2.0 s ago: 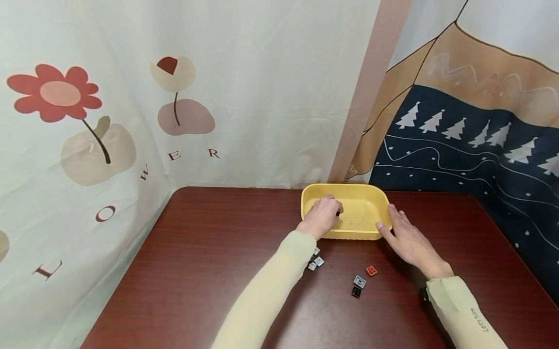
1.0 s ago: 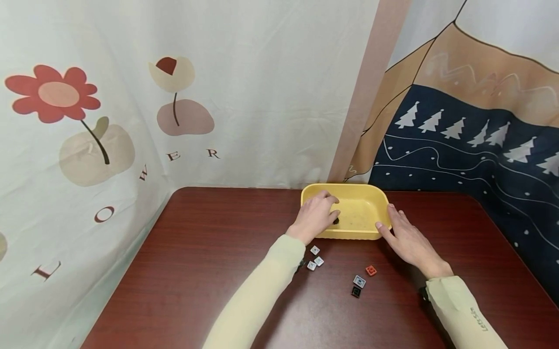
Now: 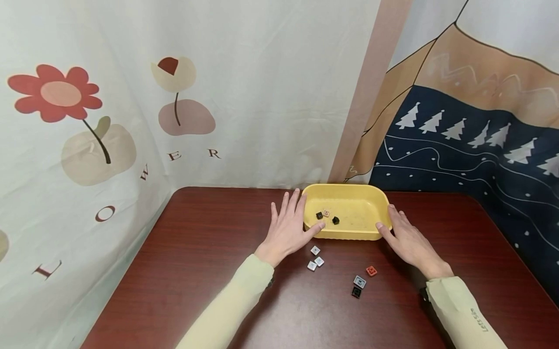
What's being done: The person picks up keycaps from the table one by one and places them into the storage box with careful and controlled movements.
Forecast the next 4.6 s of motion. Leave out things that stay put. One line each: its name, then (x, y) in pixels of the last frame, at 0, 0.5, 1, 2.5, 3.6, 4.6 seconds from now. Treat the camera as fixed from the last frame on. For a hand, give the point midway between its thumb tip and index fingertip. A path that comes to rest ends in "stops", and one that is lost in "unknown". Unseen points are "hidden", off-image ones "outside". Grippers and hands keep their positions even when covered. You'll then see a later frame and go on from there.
red keycap: (371, 271) (371, 271) (371, 271) (370, 271) (369, 253) (360, 215)

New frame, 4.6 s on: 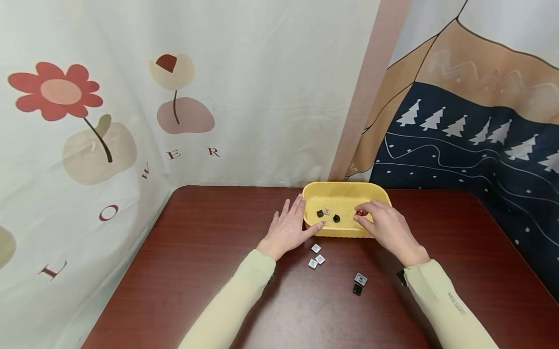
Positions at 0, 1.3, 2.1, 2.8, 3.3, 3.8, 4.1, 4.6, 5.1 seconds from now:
right hand: (349, 217) (343, 212) (350, 237) (351, 271) (349, 286) (350, 288) (352, 289) (356, 292) (357, 290)

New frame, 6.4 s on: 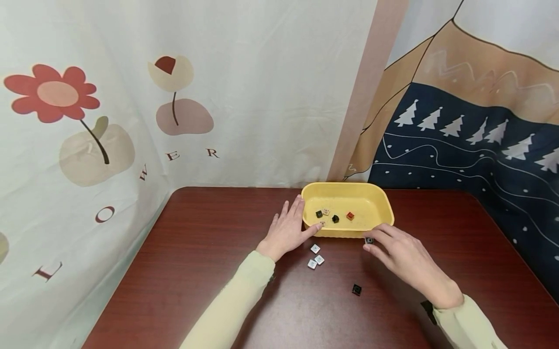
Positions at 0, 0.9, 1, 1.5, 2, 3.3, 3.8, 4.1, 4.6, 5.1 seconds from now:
gray keycap: (369, 240) (359, 217) (358, 215) (356, 213) hidden (349, 222) stops
right hand: (357, 243) (347, 220) (346, 219) (344, 217) (342, 221) (347, 217) (348, 231) (347, 243) (341, 264) (339, 284)

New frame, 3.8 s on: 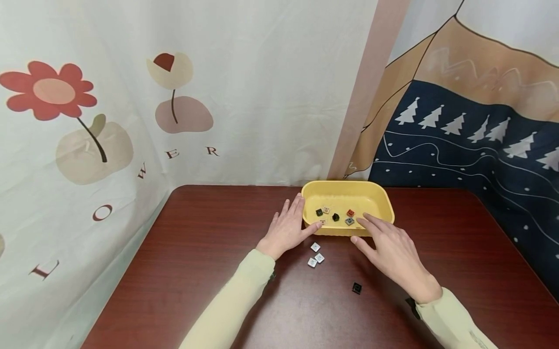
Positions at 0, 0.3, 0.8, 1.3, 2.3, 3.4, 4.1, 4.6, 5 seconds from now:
black keycap: (356, 288) (356, 288) (356, 288) (356, 288) hidden hidden (360, 274) (370, 245) (372, 230)
right hand: (348, 230) (347, 242) (341, 263) (339, 283) (346, 295) (348, 295) (350, 276) (359, 247) (362, 232)

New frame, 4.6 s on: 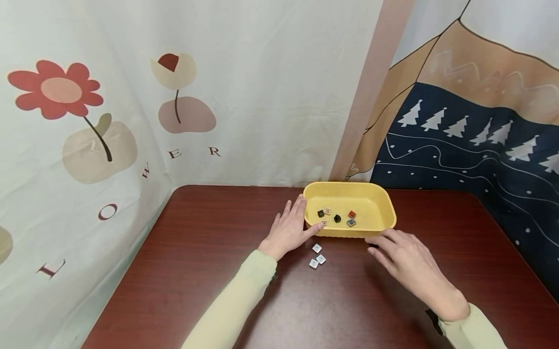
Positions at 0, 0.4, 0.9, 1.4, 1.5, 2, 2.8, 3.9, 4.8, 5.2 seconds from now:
black keycap: (372, 246) (375, 231) (375, 217) (370, 208) (368, 208) (367, 208) (361, 217) stops
right hand: (361, 248) (364, 232) (363, 219) (358, 209) (357, 209) (355, 209) (354, 210) (328, 247) (305, 270) (302, 274)

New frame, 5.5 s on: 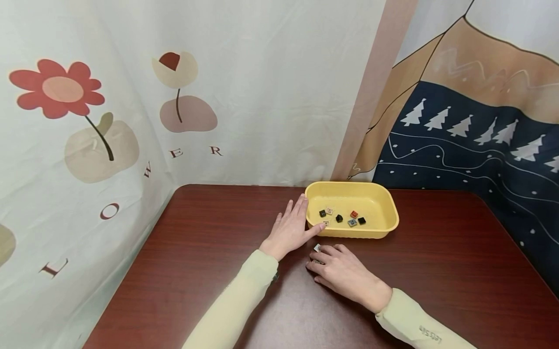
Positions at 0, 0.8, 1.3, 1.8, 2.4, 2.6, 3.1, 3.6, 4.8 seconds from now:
white keycap: hidden hidden hidden hidden hidden (360, 222) (370, 210) (368, 208) hidden
right hand: (304, 274) (306, 274) (311, 271) (321, 259) (343, 233) (353, 225) (363, 212) (359, 208) (352, 210)

